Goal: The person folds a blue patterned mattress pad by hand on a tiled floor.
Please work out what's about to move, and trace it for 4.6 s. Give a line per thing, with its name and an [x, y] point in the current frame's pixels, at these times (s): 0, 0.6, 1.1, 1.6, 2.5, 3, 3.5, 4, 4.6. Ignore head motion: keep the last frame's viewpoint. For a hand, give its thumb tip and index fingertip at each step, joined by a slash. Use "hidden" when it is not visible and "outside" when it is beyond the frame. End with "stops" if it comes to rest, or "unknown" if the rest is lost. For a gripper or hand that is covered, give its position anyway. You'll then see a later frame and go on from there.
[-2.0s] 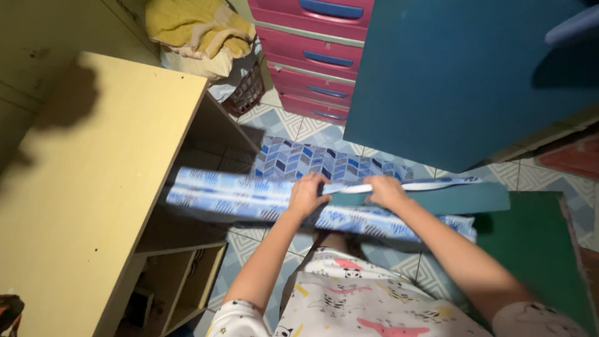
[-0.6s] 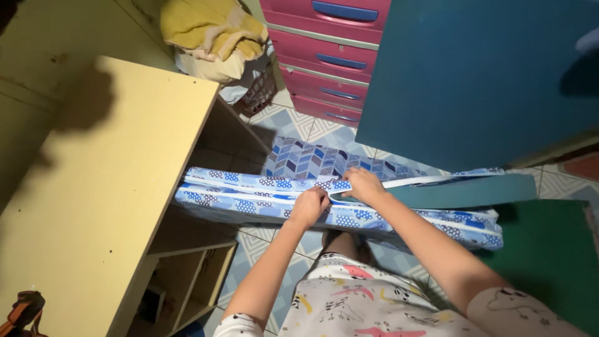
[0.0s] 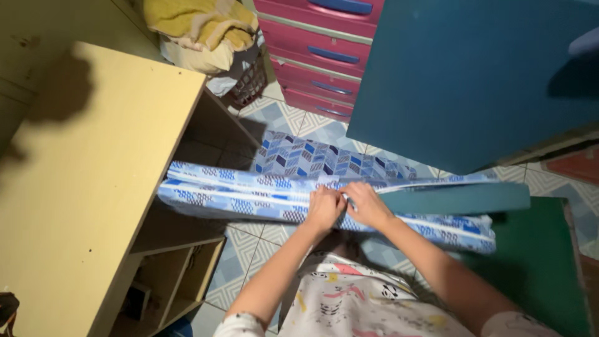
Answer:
blue patterned folding mattress pad: [332, 201] [330, 191] [327, 191] [325, 194] [318, 200] [308, 201] [307, 204] [311, 191] [311, 185]
left hand: [344, 199]/[340, 202] [326, 181]/[329, 172] [321, 173]/[324, 169] [322, 176]/[323, 172] [319, 186]/[320, 177] [338, 204]/[346, 193] [355, 195]/[358, 182] [320, 185]/[315, 184] [307, 172]/[301, 175]
right hand: [347, 203]/[343, 191] [350, 179]/[351, 176] [344, 175]/[349, 175] [361, 179]/[367, 180] [381, 180]/[382, 164] [380, 182]/[380, 180] [370, 194]/[376, 196] [376, 184]/[381, 172] [375, 174]/[376, 171]

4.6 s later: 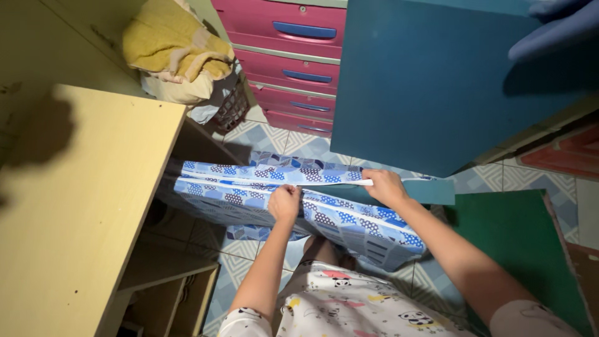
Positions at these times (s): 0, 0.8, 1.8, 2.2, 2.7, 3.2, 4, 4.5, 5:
blue patterned folding mattress pad: [304, 201] [304, 209] [303, 209] [306, 207] [305, 204] [299, 219] [295, 243] [341, 256] [366, 286]
left hand: [300, 188]/[294, 192] [363, 195]/[360, 199] [344, 197]/[345, 179] [344, 185]/[350, 173] [332, 189]/[336, 180] [325, 220]/[328, 195] [337, 261]/[347, 241] [311, 215]/[320, 207] [283, 248]/[288, 235]
right hand: [365, 184]/[365, 181] [363, 188]/[364, 183] [369, 204]/[382, 196] [390, 188]/[390, 188] [409, 190]/[412, 190] [467, 201]/[450, 189] [426, 265]/[419, 249] [492, 271]/[484, 234] [366, 269]/[363, 236]

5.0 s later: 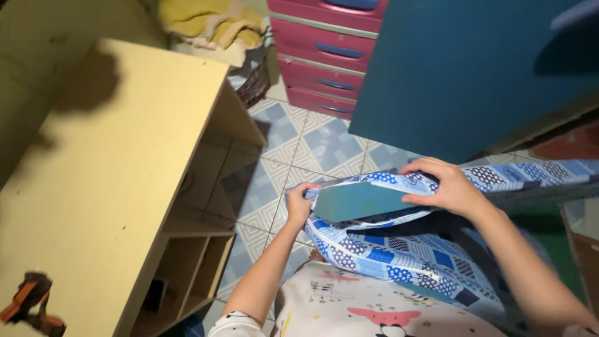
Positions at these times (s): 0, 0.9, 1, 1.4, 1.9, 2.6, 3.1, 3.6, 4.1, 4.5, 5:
blue patterned folding mattress pad: [398, 229] [400, 218] [401, 213] [401, 172] [390, 166] [387, 157] [370, 159] [372, 160] [387, 174] [396, 169] [397, 174]
left hand: [313, 201]/[319, 189] [325, 191]/[311, 164] [333, 196]/[316, 166] [329, 154]/[327, 143] [327, 156]/[309, 132] [368, 197]/[348, 156] [343, 162]/[337, 137] [330, 122]/[315, 108] [335, 148]/[332, 135] [371, 148]/[367, 137] [336, 144]/[332, 133]
right hand: [407, 200]/[405, 171] [361, 156]/[359, 150] [366, 149]/[363, 142] [344, 136]/[343, 124] [352, 143]/[356, 128] [350, 134]/[360, 128] [355, 143]/[377, 139] [358, 120]/[354, 99] [372, 163]/[369, 154] [406, 146]/[407, 133] [365, 145]/[371, 137]

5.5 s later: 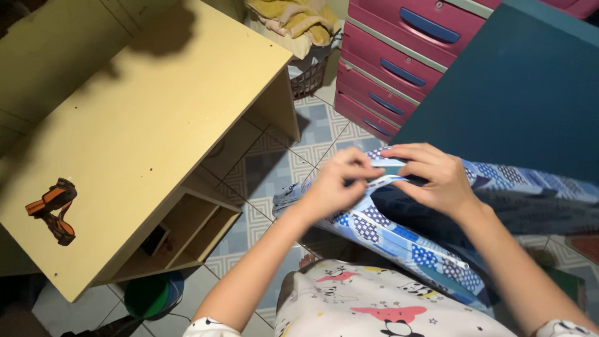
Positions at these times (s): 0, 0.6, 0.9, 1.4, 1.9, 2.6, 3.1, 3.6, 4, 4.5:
blue patterned folding mattress pad: [431, 220] [418, 221] [419, 223] [431, 226] [439, 220] [430, 205] [431, 200] [425, 182] [427, 190] [439, 205]
left hand: [361, 183]/[377, 173] [327, 191]/[321, 186] [327, 194]/[322, 202] [333, 187]/[332, 200] [358, 168]/[358, 182] [364, 167]/[363, 178] [347, 145]/[344, 160] [337, 128]/[340, 108] [336, 144]/[351, 124] [358, 156]/[380, 144]
right hand: [395, 181]/[404, 176] [384, 190]/[368, 175] [387, 198]/[371, 179] [388, 199]/[374, 185] [400, 196]/[390, 173] [376, 157]/[376, 139] [374, 173]/[372, 146] [354, 126]/[357, 110] [375, 151]/[380, 140] [386, 168]/[395, 158]

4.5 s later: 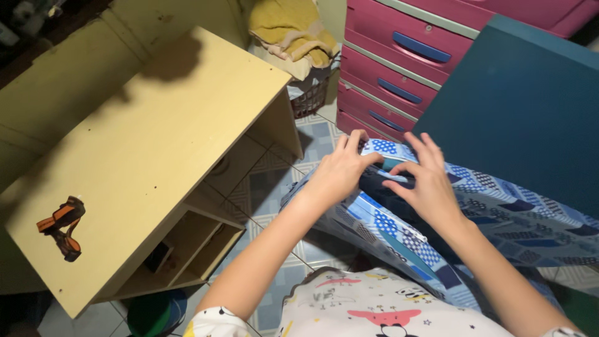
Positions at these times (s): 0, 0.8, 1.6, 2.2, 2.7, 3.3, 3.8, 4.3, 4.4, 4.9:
blue patterned folding mattress pad: [440, 220] [444, 226] [446, 212] [428, 217] [436, 217] [447, 237] [452, 222] [450, 223] [450, 220] [425, 211]
left hand: [358, 172]/[380, 161] [353, 180]/[357, 168] [359, 188]/[350, 154] [360, 169]/[356, 156] [365, 170]/[364, 158] [393, 193]/[392, 184] [388, 171]/[387, 165] [366, 174]/[364, 167] [361, 172]/[358, 164] [304, 151]/[301, 146]
right hand: [386, 184]/[395, 174] [383, 186]/[385, 180] [430, 174]/[430, 167] [370, 175]/[372, 162] [391, 169]/[393, 160] [404, 192]/[400, 179] [405, 177]/[422, 173] [416, 184]/[422, 186] [421, 185]/[428, 187] [431, 191]/[440, 149]

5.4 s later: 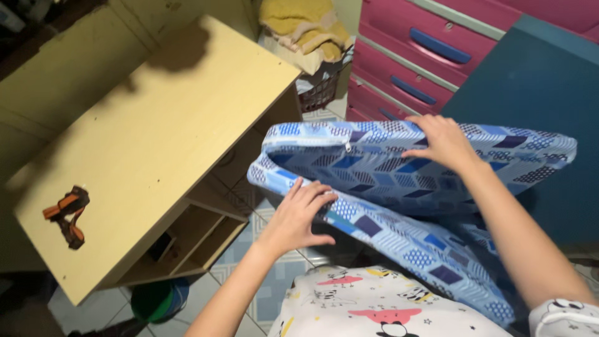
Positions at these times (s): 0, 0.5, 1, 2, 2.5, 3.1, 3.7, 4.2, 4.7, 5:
blue patterned folding mattress pad: [407, 192] [405, 193] [402, 185] [415, 204] [420, 193] [415, 203] [417, 211] [430, 226] [442, 218] [448, 215]
left hand: [328, 234]/[329, 196] [321, 169]/[327, 151] [335, 190]/[317, 191] [376, 169]/[374, 186] [387, 196]/[388, 147] [375, 170]/[414, 149] [372, 155]/[394, 139] [373, 151]/[389, 134] [383, 149]/[391, 132] [385, 167]/[392, 149]
right hand: [404, 156]/[408, 119] [413, 197]/[417, 139] [502, 184]/[533, 157] [444, 224]/[481, 220] [441, 239]/[449, 209] [415, 185]/[427, 142] [392, 279]/[403, 265] [460, 310]/[460, 312] [479, 331]/[497, 323] [462, 275]/[513, 251]

